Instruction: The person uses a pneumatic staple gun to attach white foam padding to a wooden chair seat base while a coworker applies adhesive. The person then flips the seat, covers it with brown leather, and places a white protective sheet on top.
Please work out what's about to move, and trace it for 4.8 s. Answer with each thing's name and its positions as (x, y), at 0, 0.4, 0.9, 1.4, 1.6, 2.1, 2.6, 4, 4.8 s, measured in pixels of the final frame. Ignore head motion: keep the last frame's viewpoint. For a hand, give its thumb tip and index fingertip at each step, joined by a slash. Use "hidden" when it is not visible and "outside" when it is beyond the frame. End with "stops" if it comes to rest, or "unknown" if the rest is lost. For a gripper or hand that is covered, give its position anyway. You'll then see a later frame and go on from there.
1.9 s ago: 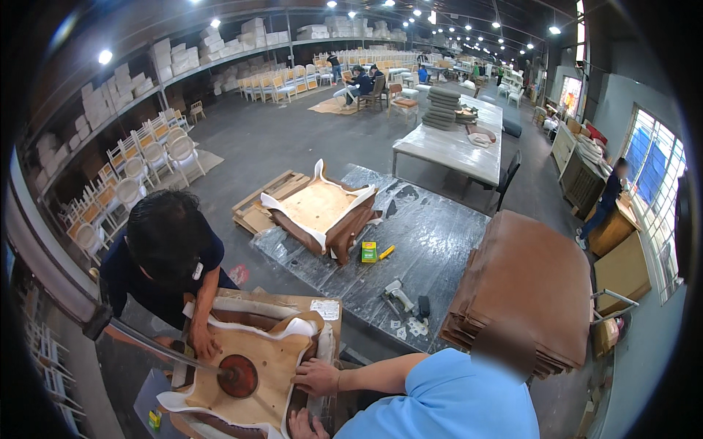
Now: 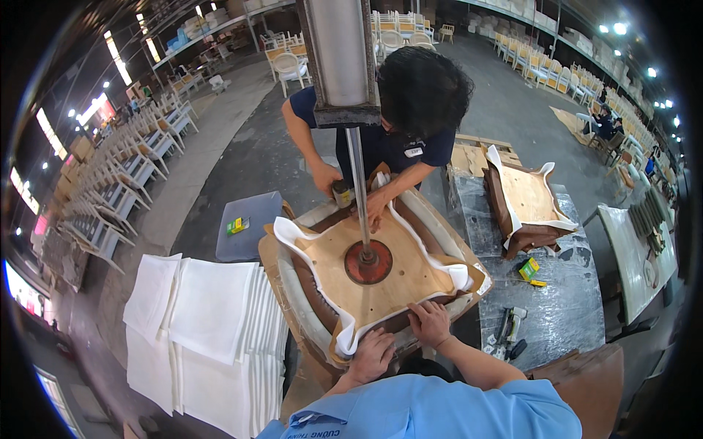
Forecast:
left hand: (395, 346)/(395, 336) (394, 344)/(395, 334) (394, 344)/(394, 334) (393, 344)/(393, 335) (393, 344)/(393, 335) (369, 329)/(365, 316) (320, 310)/(298, 293) (305, 298)/(291, 277) (305, 298)/(291, 277)
right hand: (410, 314)/(409, 304) (410, 313)/(409, 302) (410, 313)/(409, 301) (409, 314)/(408, 303) (409, 313)/(408, 302) (412, 313)/(411, 302) (410, 314)/(408, 302) (439, 276)/(456, 256) (440, 276)/(456, 254)

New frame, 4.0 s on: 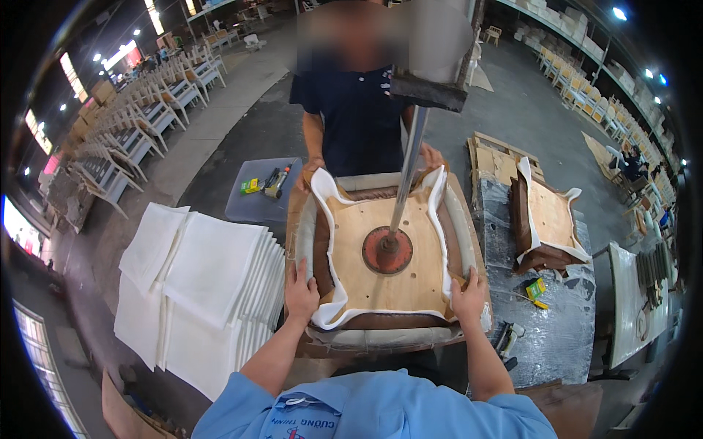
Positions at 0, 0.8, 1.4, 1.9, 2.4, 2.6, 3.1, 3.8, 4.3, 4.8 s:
square padded seat mold on a wooden board: (387, 266) (386, 265) (392, 264) (398, 261) (401, 260) (400, 260) (393, 264) (394, 266) (397, 262) (398, 258)
wooden chair seat with white foam and brown leather: (387, 255) (386, 253) (388, 250) (392, 251) (393, 252) (388, 252) (436, 190) stops
left hand: (314, 277)/(304, 253) (315, 277)/(304, 253) (311, 270)/(306, 248) (311, 267)/(307, 246) (388, 261)/(382, 246) (416, 254)/(408, 242) (331, 306)/(328, 296) (296, 294)/(296, 294) stops
right hand: (455, 281)/(475, 265) (455, 281)/(475, 263) (490, 279)/(474, 274) (471, 287)/(471, 279) (467, 290)/(472, 279) (466, 296)/(470, 285) (468, 302)/(468, 294) stops

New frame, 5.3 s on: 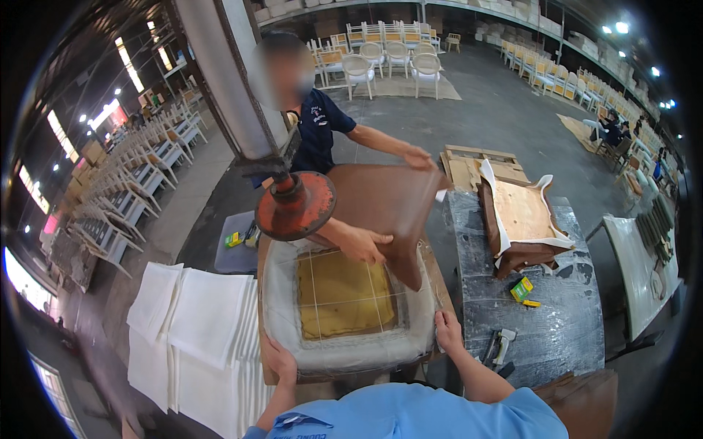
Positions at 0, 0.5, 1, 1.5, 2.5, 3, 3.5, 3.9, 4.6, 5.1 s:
brown leather sheet with tan backing: (582, 403) (582, 403) (582, 403) (582, 403) (582, 403) (582, 403) outside outside outside outside
left hand: (270, 332)/(261, 325) (274, 327)/(260, 318) (269, 326)/(259, 317) (271, 328)/(260, 318) (280, 335)/(257, 320) (290, 331)/(264, 315) (298, 330)/(277, 318) (304, 329)/(287, 317) (294, 332)/(287, 319) (298, 332)/(293, 320)
right hand: (437, 311)/(436, 312) (435, 316)/(436, 316) (432, 321)/(433, 321) (433, 320)/(434, 319) (427, 408)/(437, 403) (525, 417)/(528, 418) (553, 405)/(557, 412) (555, 405)/(558, 411) (569, 402)/(570, 407) (576, 399)/(578, 403)

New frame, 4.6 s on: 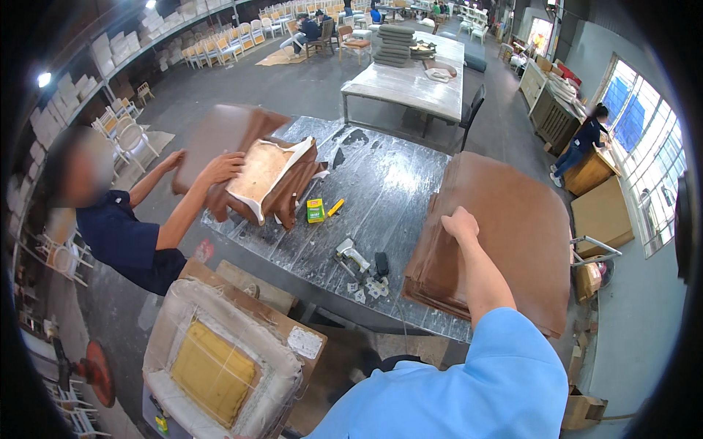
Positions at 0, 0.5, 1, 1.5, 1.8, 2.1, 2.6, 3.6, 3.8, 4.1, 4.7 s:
brown leather sheet with tan backing: (506, 236) (511, 231) (484, 225) (443, 221) (437, 222) (456, 223) (457, 224) (470, 223) (474, 223) (483, 223) (486, 228)
right hand: (445, 217)/(455, 215) (447, 208)/(456, 205) (448, 199)/(456, 198) (446, 198)/(456, 199) (446, 197)/(455, 200) (444, 194)/(453, 198) (446, 194)/(452, 194) (450, 194)/(454, 196) (446, 196)/(451, 198) (450, 194)/(452, 193) (453, 194)/(456, 195)

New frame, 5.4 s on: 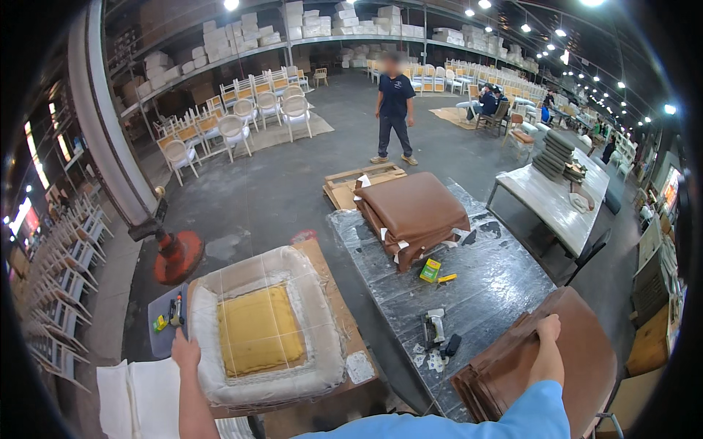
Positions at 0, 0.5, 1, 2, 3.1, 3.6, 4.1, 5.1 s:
brown leather sheet with tan backing: (554, 358) (557, 359) (554, 355) (570, 383) (581, 363) (532, 340) (460, 303) (525, 315)
left hand: (195, 333)/(179, 320) (327, 365)/(318, 351) (322, 367)/(317, 354) (343, 403)/(349, 392) (334, 390)/(322, 369) (300, 396)/(285, 379) (273, 406)/(263, 388) (261, 409)/(252, 393)
right hand: (548, 317)/(552, 319) (550, 320)/(554, 321) (550, 319)/(553, 321) (580, 328)/(580, 330) (605, 320)/(605, 324) unknown

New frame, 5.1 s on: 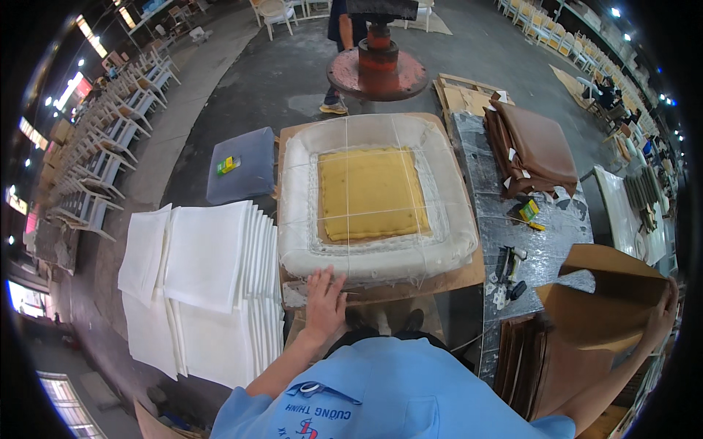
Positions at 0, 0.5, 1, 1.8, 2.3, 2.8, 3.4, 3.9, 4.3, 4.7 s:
brown leather sheet with tan backing: (604, 299) (566, 287) (512, 372) (371, 364) (345, 273) (365, 188) (371, 198) (374, 197) (377, 197) (374, 207)
left hand: (346, 294)/(344, 273) (349, 294)/(344, 266) (389, 356)/(444, 295) (208, 350)/(202, 334) (184, 251)/(189, 251) (278, 119)/(278, 123) (286, 252)/(281, 256) (291, 249)/(295, 250) (275, 236)/(283, 236) (285, 265)/(290, 265)
right hand: (669, 285)/(673, 273) (654, 330)/(657, 319) (598, 381)/(614, 356) (539, 355)/(533, 337) (565, 232)/(570, 223) (439, 91)/(446, 88) (469, 215)/(471, 222) (471, 226)/(480, 225) (481, 221)/(486, 225) (479, 246)/(481, 250)

